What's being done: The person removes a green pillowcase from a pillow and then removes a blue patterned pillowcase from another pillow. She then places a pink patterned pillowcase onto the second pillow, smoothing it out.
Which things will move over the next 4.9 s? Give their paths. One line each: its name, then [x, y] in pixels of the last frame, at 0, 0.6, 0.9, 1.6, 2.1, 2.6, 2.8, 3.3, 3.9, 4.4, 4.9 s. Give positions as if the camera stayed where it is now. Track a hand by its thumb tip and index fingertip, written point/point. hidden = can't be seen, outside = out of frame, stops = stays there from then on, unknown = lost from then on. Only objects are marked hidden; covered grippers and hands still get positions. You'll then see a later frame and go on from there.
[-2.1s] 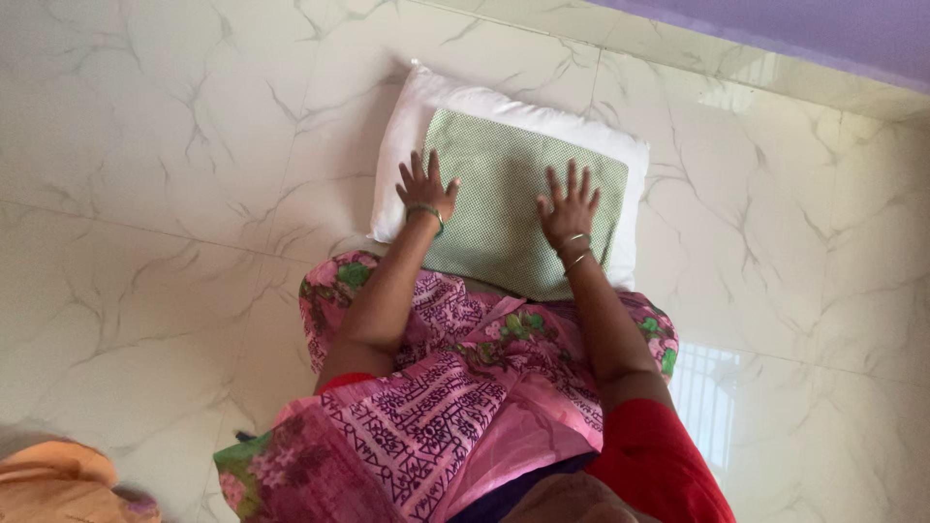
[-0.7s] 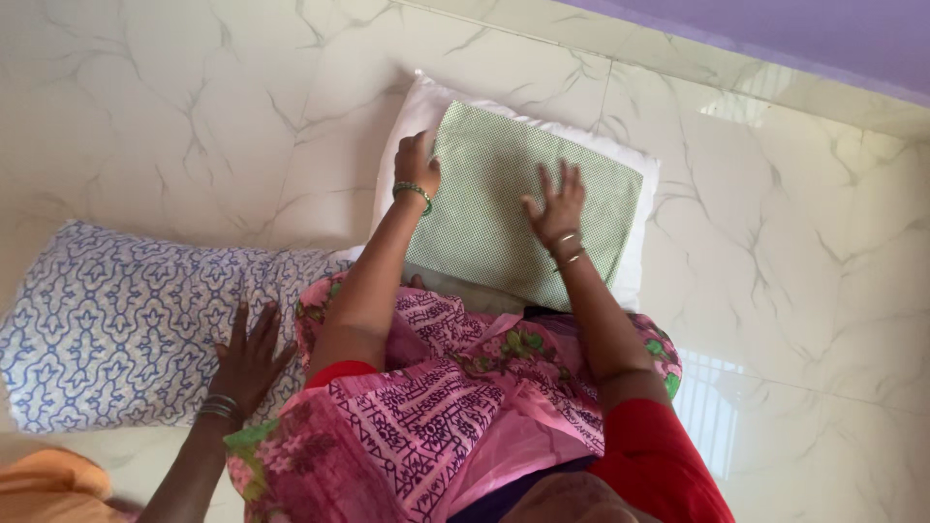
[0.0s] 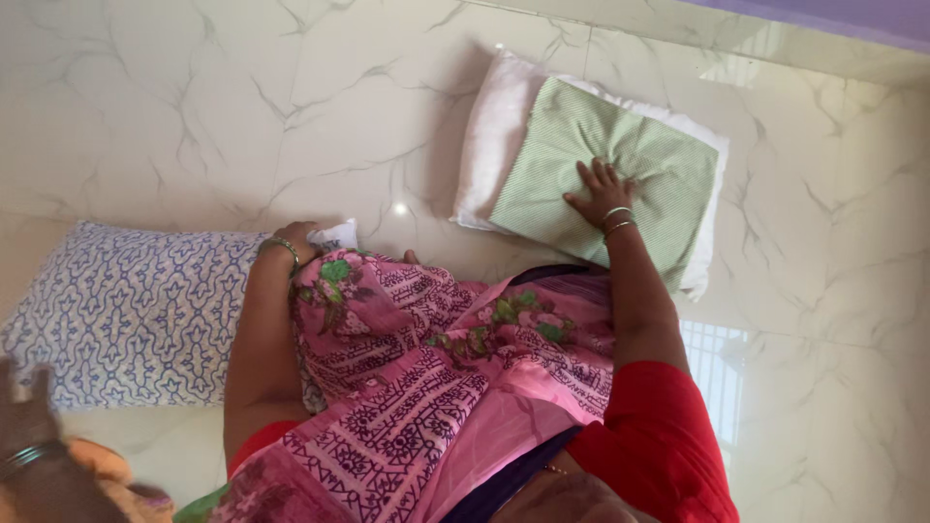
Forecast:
folded green checked pillowcase: [607, 182] [799, 359] [826, 475] [819, 505] [819, 505] [819, 505] [819, 505] [819, 505] hidden hidden hidden
flat white pillow: [589, 171] [770, 316] [798, 430] [794, 460] stops
blue patterned pillowcase: [167, 317] [198, 313] [196, 316] [352, 161] [526, 151] [521, 146] [529, 146] [553, 138] [562, 156] [555, 157] [522, 155]
plump white pillow: hidden hidden hidden hidden [516, 154] [515, 152] [520, 154] [546, 153] [555, 159] [549, 167] [515, 164]
left hand: [322, 252]/[320, 229] [328, 234]/[330, 228] [329, 214]/[329, 206] [490, 226]/[499, 220] [504, 281]/[516, 281] [419, 214]/[412, 170] [433, 214]/[420, 170] [446, 213]/[444, 192] [461, 203]/[462, 203] [443, 190]/[437, 186] [436, 188]/[406, 169]
right hand: [563, 198]/[580, 162] [731, 332]/[773, 314] [761, 440]/[809, 439] [775, 354]/[776, 353] [489, 240]/[502, 202] [451, 262]/[451, 228] [501, 236]/[497, 224] [556, 229]/[551, 209] [473, 244]/[481, 216] [486, 270]/[483, 257] [493, 258]/[502, 224]

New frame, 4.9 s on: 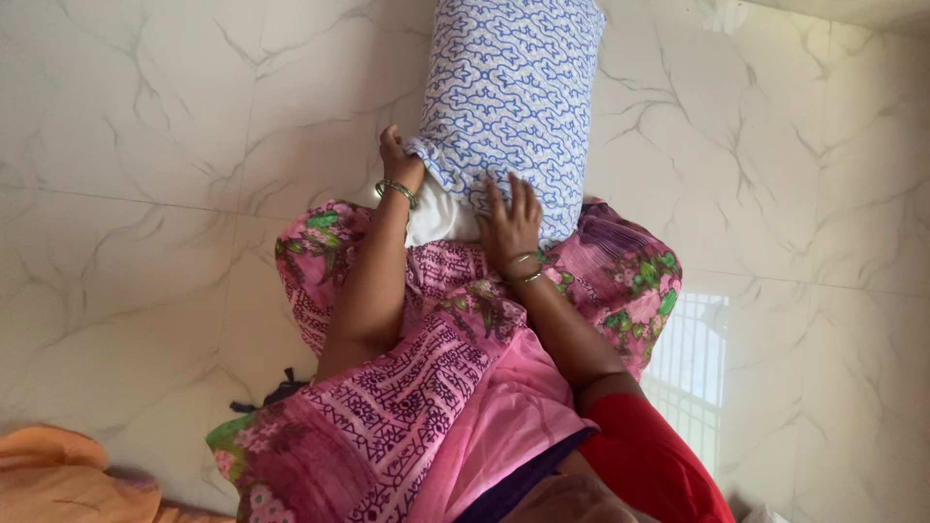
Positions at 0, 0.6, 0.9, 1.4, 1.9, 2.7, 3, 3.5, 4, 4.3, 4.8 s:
blue patterned pillowcase: [511, 105] [500, 108] [497, 111] [490, 116] [496, 108] [510, 78] [503, 81] [523, 66] [514, 65] [514, 53] [512, 68]
plump white pillow: [504, 119] [496, 125] [491, 127] [481, 137] [491, 137] [507, 108] [500, 107] [523, 107] [517, 117] [507, 122] [503, 126]
left hand: [423, 146]/[391, 125] [509, 238]/[522, 217] [505, 229]/[517, 219] [489, 209]/[487, 206] [501, 223]/[506, 216] [419, 180]/[417, 147] [408, 156]/[409, 144] [433, 121]/[434, 110] [424, 104]/[421, 97] [442, 133]/[425, 95] [551, 229]/[569, 212]
right hand: [481, 217]/[490, 181] [559, 214]/[561, 199] [550, 219]/[549, 203] [536, 219]/[543, 212] [576, 189]/[577, 179] [453, 200]/[448, 187] [429, 204]/[420, 183] [513, 186]/[510, 178] [470, 230]/[468, 221] [561, 185]/[573, 162] [575, 184]/[575, 180]

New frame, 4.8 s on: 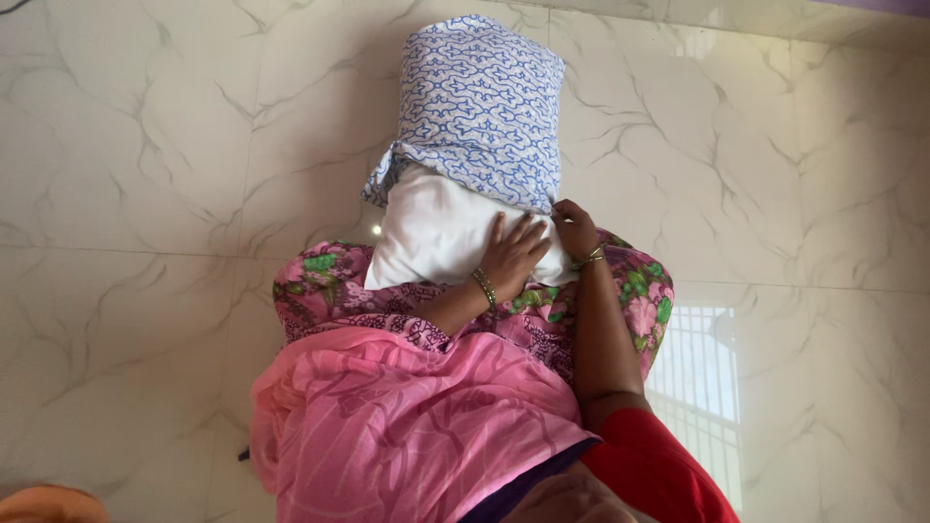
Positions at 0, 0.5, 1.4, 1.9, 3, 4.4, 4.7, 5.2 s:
blue patterned pillowcase: [480, 110] [479, 111] [480, 99] [484, 96] [461, 83] [454, 93] [452, 87] [450, 74]
plump white pillow: [474, 167] [468, 166] [476, 157] [477, 152] [464, 154] [446, 155] [441, 158] [437, 158]
left hand: [531, 261]/[546, 242] [519, 254]/[523, 253] [402, 188]/[379, 152] [398, 184]/[393, 156] [379, 135]/[368, 126] [493, 226]/[498, 229] [490, 226]/[496, 230] [465, 211]/[464, 195]
right hand: [552, 213]/[552, 209] [547, 214]/[546, 200] [554, 176]/[556, 163] [409, 211]/[400, 187] [442, 250]/[437, 227] [525, 186]/[527, 178] [531, 173]/[532, 157] [534, 159]/[534, 150]

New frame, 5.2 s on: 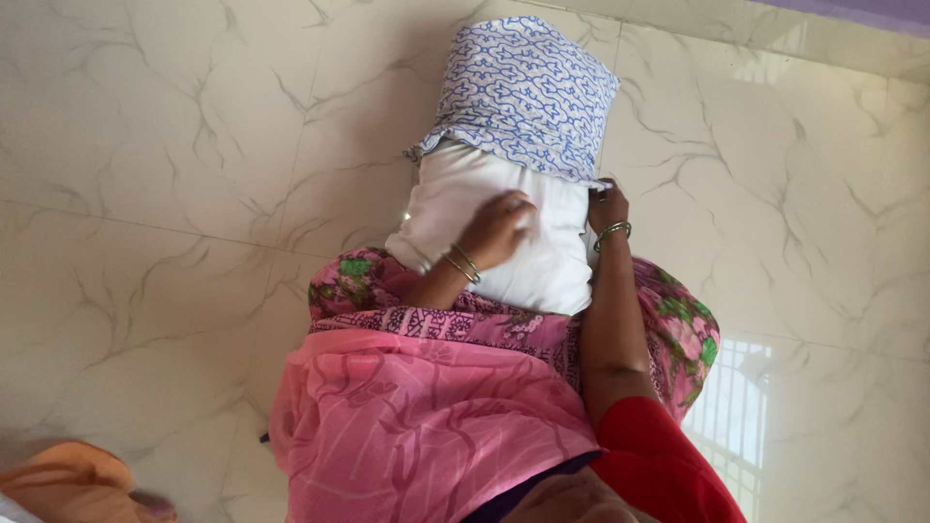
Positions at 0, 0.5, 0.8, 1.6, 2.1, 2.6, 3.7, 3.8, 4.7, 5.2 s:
blue patterned pillowcase: [525, 99] [529, 103] [516, 102] [546, 111] [540, 109] [528, 102] [627, 172] [626, 170] [620, 147] [617, 147]
plump white pillow: [509, 177] [513, 176] [509, 172] [538, 185] [536, 182] [519, 181] [540, 215] [540, 215] [544, 220] [539, 224]
left hand: [528, 230]/[530, 215] [430, 191]/[419, 179] [444, 196]/[434, 170] [466, 143]/[464, 128] [458, 129]/[449, 111] [502, 178]/[498, 144] [521, 266]/[534, 262] [517, 268]/[531, 263] [526, 276]/[540, 254] [454, 206]/[422, 210]
right hand: [597, 187]/[597, 178] [449, 210]/[455, 166] [458, 204]/[468, 197] [487, 272]/[500, 272] [470, 278]/[482, 277] [577, 247]/[597, 241] [586, 254]/[609, 246] [592, 247]/[613, 240] [649, 223]/[661, 209] [566, 189]/[572, 169]

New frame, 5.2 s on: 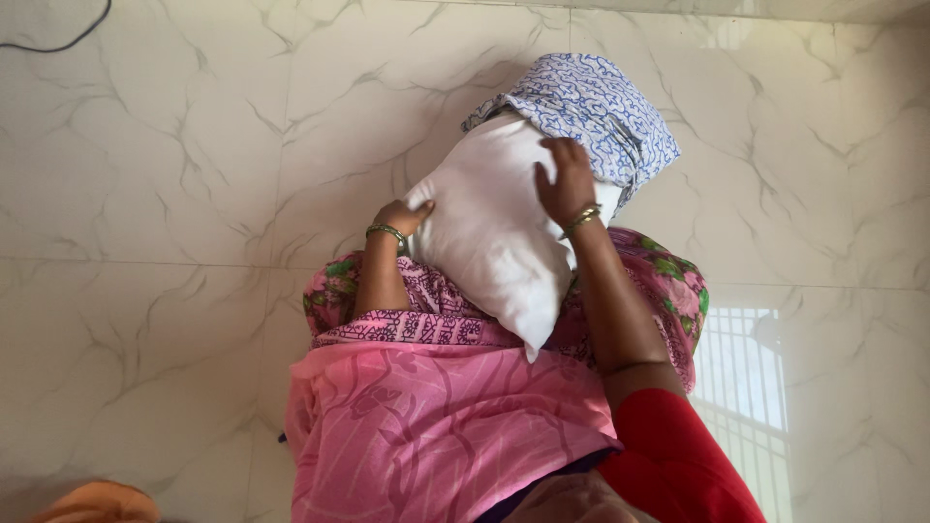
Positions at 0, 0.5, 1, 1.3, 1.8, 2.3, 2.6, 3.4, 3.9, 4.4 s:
blue patterned pillowcase: [584, 116] [578, 111] [510, 102] [503, 101] [497, 90] [469, 102] [469, 102] [471, 95] [460, 82] [457, 81]
plump white pillow: [520, 206] [548, 219] [516, 220] [509, 227] [503, 221] [484, 218] [467, 222] [479, 220] [473, 209] [476, 211]
left hand: [434, 202]/[404, 210] [464, 220]/[460, 228] [448, 133]/[445, 113] [416, 106]/[415, 96] [431, 122]/[408, 90] [510, 239]/[525, 190] [539, 264]/[561, 226] [545, 262]/[539, 261] [540, 260]/[541, 262] [546, 257]/[553, 243]
right hand: [540, 168]/[542, 146] [487, 228]/[507, 214] [484, 308]/[500, 295] [476, 338]/[508, 323] [464, 293]/[466, 270] [573, 221]/[569, 218] [562, 255]/[549, 250] [547, 157]/[557, 140] [548, 129]/[551, 119] [543, 119]/[549, 118]

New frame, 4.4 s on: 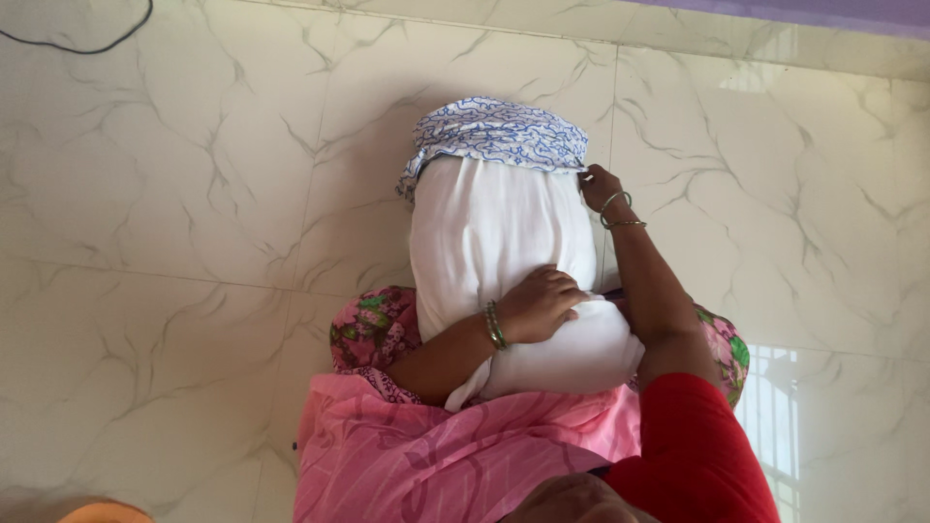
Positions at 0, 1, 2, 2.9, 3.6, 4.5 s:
blue patterned pillowcase: [498, 135] [508, 140] [518, 131] stops
plump white pillow: [509, 264] [517, 255] [531, 257] [519, 255] [508, 264] [517, 268]
left hand: [576, 317]/[584, 304] [441, 188]/[413, 167] [433, 129]/[429, 129] [497, 172]/[488, 142] [572, 283]/[573, 271] [581, 313]/[583, 301]
right hand: [576, 174]/[582, 174] [473, 228]/[473, 218] [480, 265]/[485, 260] [588, 244]/[603, 237] [578, 288]/[565, 280] [592, 189]/[592, 189]

